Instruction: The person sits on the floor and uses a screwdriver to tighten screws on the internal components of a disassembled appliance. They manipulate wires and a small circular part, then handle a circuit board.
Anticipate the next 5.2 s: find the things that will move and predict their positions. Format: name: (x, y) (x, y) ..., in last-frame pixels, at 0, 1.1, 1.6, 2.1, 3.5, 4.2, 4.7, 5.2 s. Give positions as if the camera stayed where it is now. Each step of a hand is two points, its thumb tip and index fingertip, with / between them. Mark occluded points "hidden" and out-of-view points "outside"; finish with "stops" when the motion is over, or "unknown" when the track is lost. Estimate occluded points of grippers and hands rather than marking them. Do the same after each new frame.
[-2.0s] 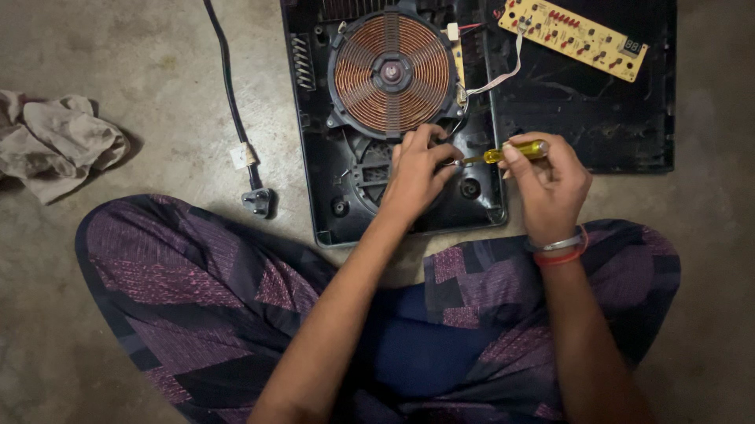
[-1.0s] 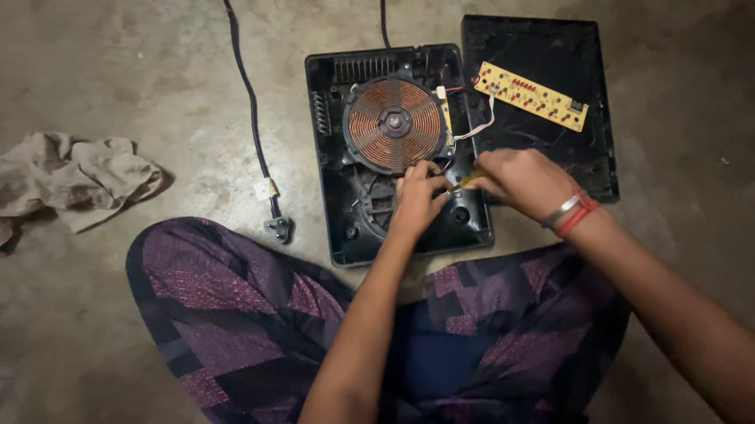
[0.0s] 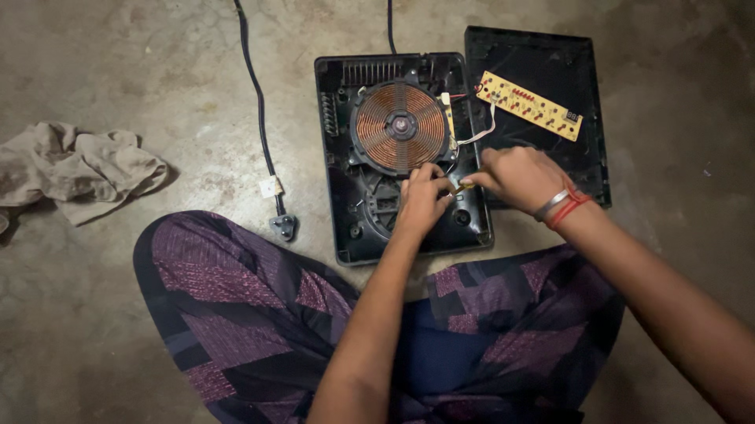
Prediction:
yellow-handled screwdriver: (468, 184) (444, 227) (434, 238) (501, 190) (492, 190) (488, 190) (468, 186) hidden
right hand: (473, 185)/(486, 167) (468, 224)/(458, 206) (444, 238)/(439, 229) (501, 191)/(511, 181) (489, 190)/(497, 183) (484, 191)/(490, 183) (464, 174)/(480, 165) (465, 175)/(481, 167)

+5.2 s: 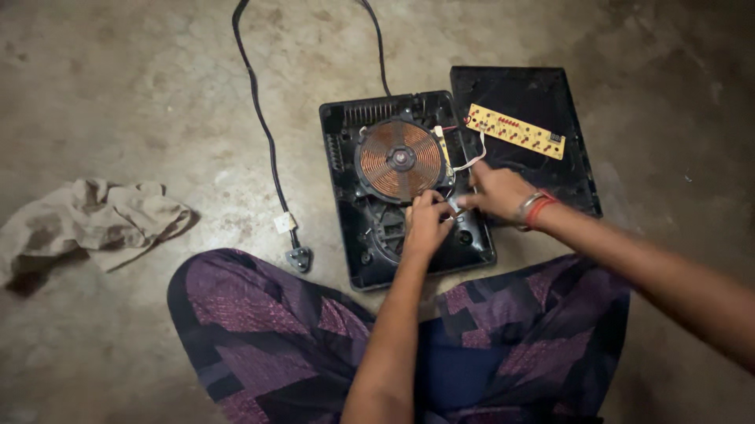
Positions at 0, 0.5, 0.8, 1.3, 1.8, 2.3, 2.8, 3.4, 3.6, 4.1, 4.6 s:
left hand: (452, 222)/(452, 214) (455, 221)/(454, 213) (455, 222)/(455, 215) (435, 249)/(431, 209) (423, 244)/(411, 213) (420, 244)/(411, 214) stops
right hand: (465, 196)/(478, 187) (457, 200)/(472, 190) (466, 217)/(472, 209) (482, 211)/(485, 209) (472, 216)/(473, 213) (473, 215)/(476, 216) (478, 215)/(482, 211) (480, 208)/(485, 200) (471, 217)/(474, 216) (471, 205)/(471, 204) (473, 207)/(475, 206)

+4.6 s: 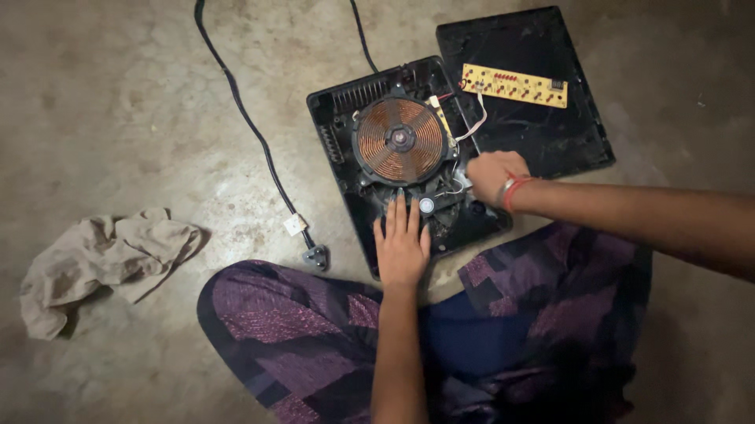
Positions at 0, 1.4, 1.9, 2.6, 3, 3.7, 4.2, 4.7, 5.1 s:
yellow-handled screwdriver: hidden hidden hidden (546, 186) (537, 175) (531, 174) stops
left hand: (426, 228)/(413, 198) (424, 230)/(410, 202) (424, 231)/(411, 203) (375, 228)/(374, 217) (370, 221)/(374, 208) (395, 221)/(391, 217) (398, 218)/(395, 220) (401, 227)/(399, 223) (402, 224)/(400, 217)
right hand: (480, 181)/(482, 180) (477, 185)/(480, 180) (472, 190)/(479, 191) (541, 180)/(541, 181) (530, 177)/(531, 181) (525, 177)/(526, 181) stops

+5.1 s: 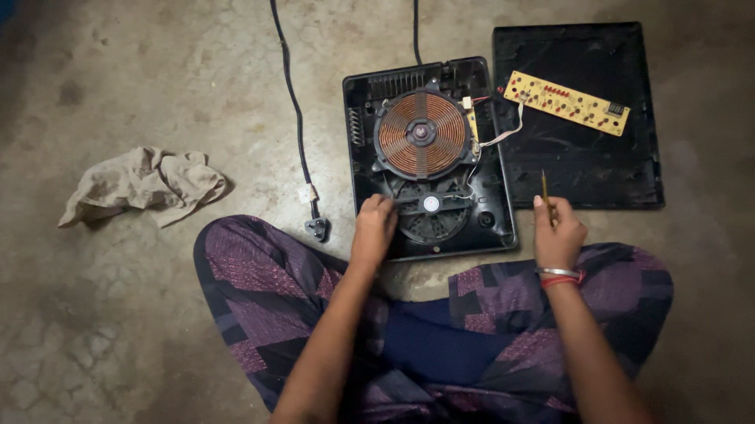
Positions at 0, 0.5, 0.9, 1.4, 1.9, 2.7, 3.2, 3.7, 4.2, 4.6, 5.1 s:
yellow-handled screwdriver: (545, 197) (504, 204) (442, 218) (412, 213) (405, 210) (397, 206) (399, 205) (388, 195) (391, 195) (417, 199) (407, 205)
right hand: (538, 200)/(542, 205) (505, 212)/(507, 202) (432, 226)/(434, 211) (409, 221)/(411, 210) (402, 218)/(407, 207) (398, 212)/(396, 202) (404, 207)/(407, 200) (397, 199)/(389, 186) (381, 202)/(399, 190) (414, 202)/(422, 192) (408, 210)/(412, 196)

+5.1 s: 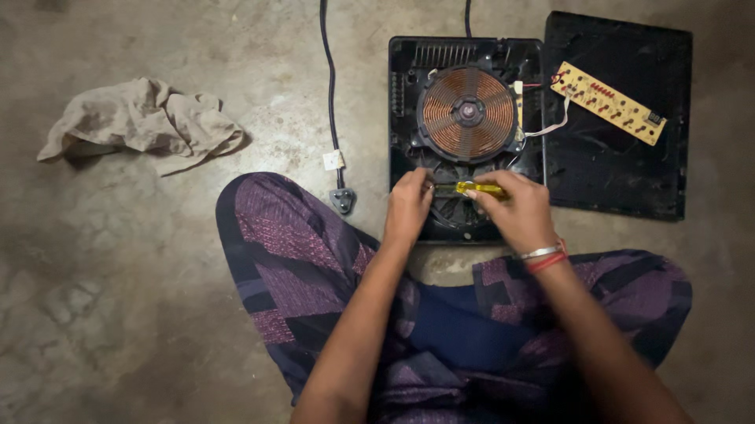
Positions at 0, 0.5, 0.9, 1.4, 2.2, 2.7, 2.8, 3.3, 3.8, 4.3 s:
yellow-handled screwdriver: (472, 188) (467, 186) (458, 185) (444, 181) (442, 175) (441, 177) (443, 172) (443, 175) (448, 170) hidden
left hand: (431, 190)/(430, 175) (431, 190)/(431, 172) (429, 188)/(430, 173) (432, 190)/(429, 175) (432, 191)/(430, 173) (430, 191)/(429, 176) (431, 191)/(431, 177) (431, 190)/(432, 178) (372, 170)/(374, 152) (373, 165)/(373, 150)
right hand: (473, 194)/(479, 179) (471, 190)/(465, 178) (467, 187)/(460, 176) (442, 181)/(460, 172) (439, 182)/(447, 163) (441, 185)/(443, 168) (435, 183)/(450, 166) (443, 180)/(459, 169) (443, 172)/(463, 174) (445, 181)/(454, 176)

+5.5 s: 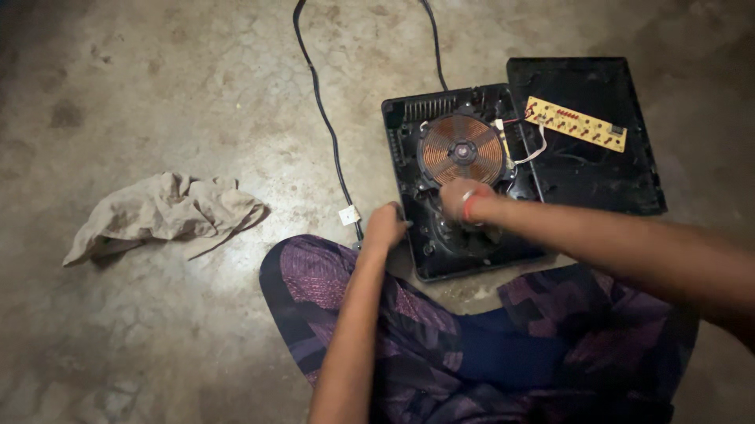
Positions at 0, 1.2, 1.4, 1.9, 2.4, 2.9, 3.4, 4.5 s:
right hand: (454, 222)/(457, 212) (455, 228)/(460, 226) (454, 211)/(460, 206) (452, 231)/(455, 225) (456, 228)/(458, 223) (457, 212)/(465, 202) (459, 224)/(458, 218) (449, 235)/(452, 230)

